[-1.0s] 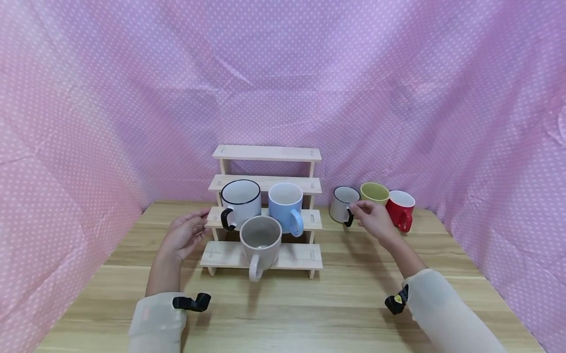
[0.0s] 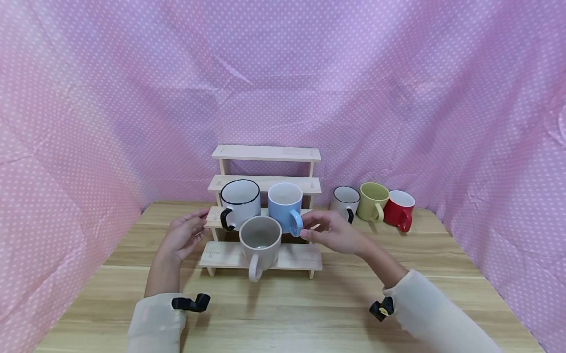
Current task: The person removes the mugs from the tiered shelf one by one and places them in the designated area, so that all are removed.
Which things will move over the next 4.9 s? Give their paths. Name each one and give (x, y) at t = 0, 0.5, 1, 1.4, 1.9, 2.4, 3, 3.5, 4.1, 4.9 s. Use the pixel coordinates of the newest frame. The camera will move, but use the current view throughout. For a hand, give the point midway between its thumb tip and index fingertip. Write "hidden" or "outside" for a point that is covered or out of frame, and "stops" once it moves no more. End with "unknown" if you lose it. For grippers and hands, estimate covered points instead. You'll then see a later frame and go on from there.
light blue mug: (285, 206) (285, 206) (288, 209) (293, 210) (310, 208) (340, 199) (379, 199) (408, 215) (422, 234) (417, 237)
right hand: (297, 233) (292, 227) (304, 221) (313, 216) (331, 217) (363, 212) (402, 215) (427, 235) (437, 253) (433, 259)

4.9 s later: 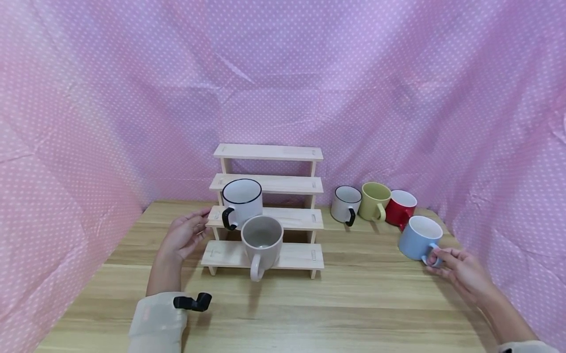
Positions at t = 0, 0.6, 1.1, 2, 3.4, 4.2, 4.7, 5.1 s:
right hand: (435, 260) (434, 260) (443, 244) (387, 216) (282, 208) (225, 226) (221, 230) (220, 234)

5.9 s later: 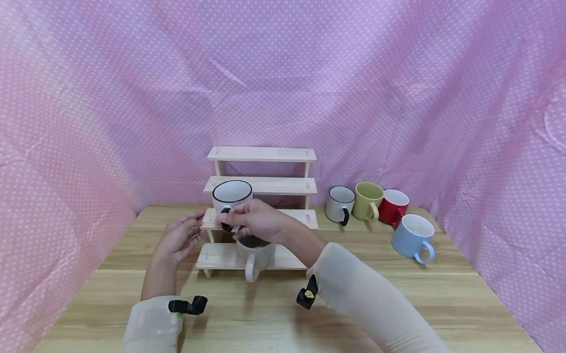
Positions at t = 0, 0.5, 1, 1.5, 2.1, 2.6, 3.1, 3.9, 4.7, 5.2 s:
large white mug with black rim and handle: (233, 202) (231, 204) (228, 205) (226, 206) (228, 192) (240, 182) (269, 174) (336, 174) (366, 203) (370, 222)
right hand: (216, 224) (215, 220) (213, 212) (214, 207) (221, 196) (237, 187) (268, 178) (341, 183) (372, 212) (378, 228)

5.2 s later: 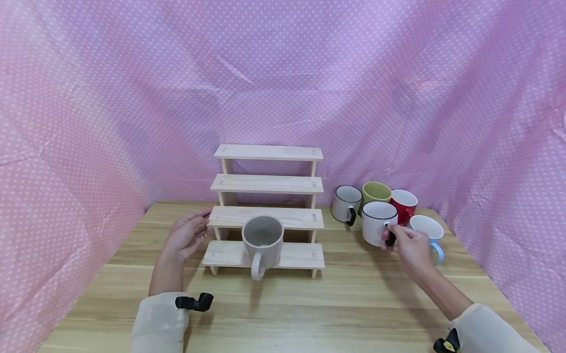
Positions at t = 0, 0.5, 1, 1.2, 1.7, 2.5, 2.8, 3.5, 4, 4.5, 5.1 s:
large white mug with black rim and handle: (379, 224) (381, 232) (387, 235) stops
right hand: (387, 229) (394, 237) (402, 244) (404, 250) (409, 252) (405, 251) (408, 248) (367, 228) (319, 241) (280, 265) (255, 290)

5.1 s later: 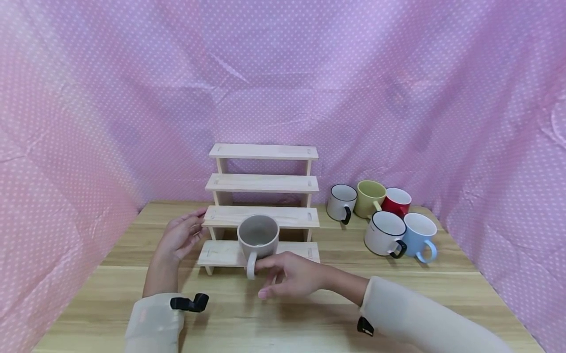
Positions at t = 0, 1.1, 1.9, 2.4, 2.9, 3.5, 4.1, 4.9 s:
beige-gray mug: (258, 240) (263, 242) (271, 238) (283, 228) (311, 211) (345, 203) (348, 225) (350, 231)
right hand: (250, 289) (281, 260) (294, 250) (308, 241) (338, 229) (362, 224) (361, 242) (359, 252)

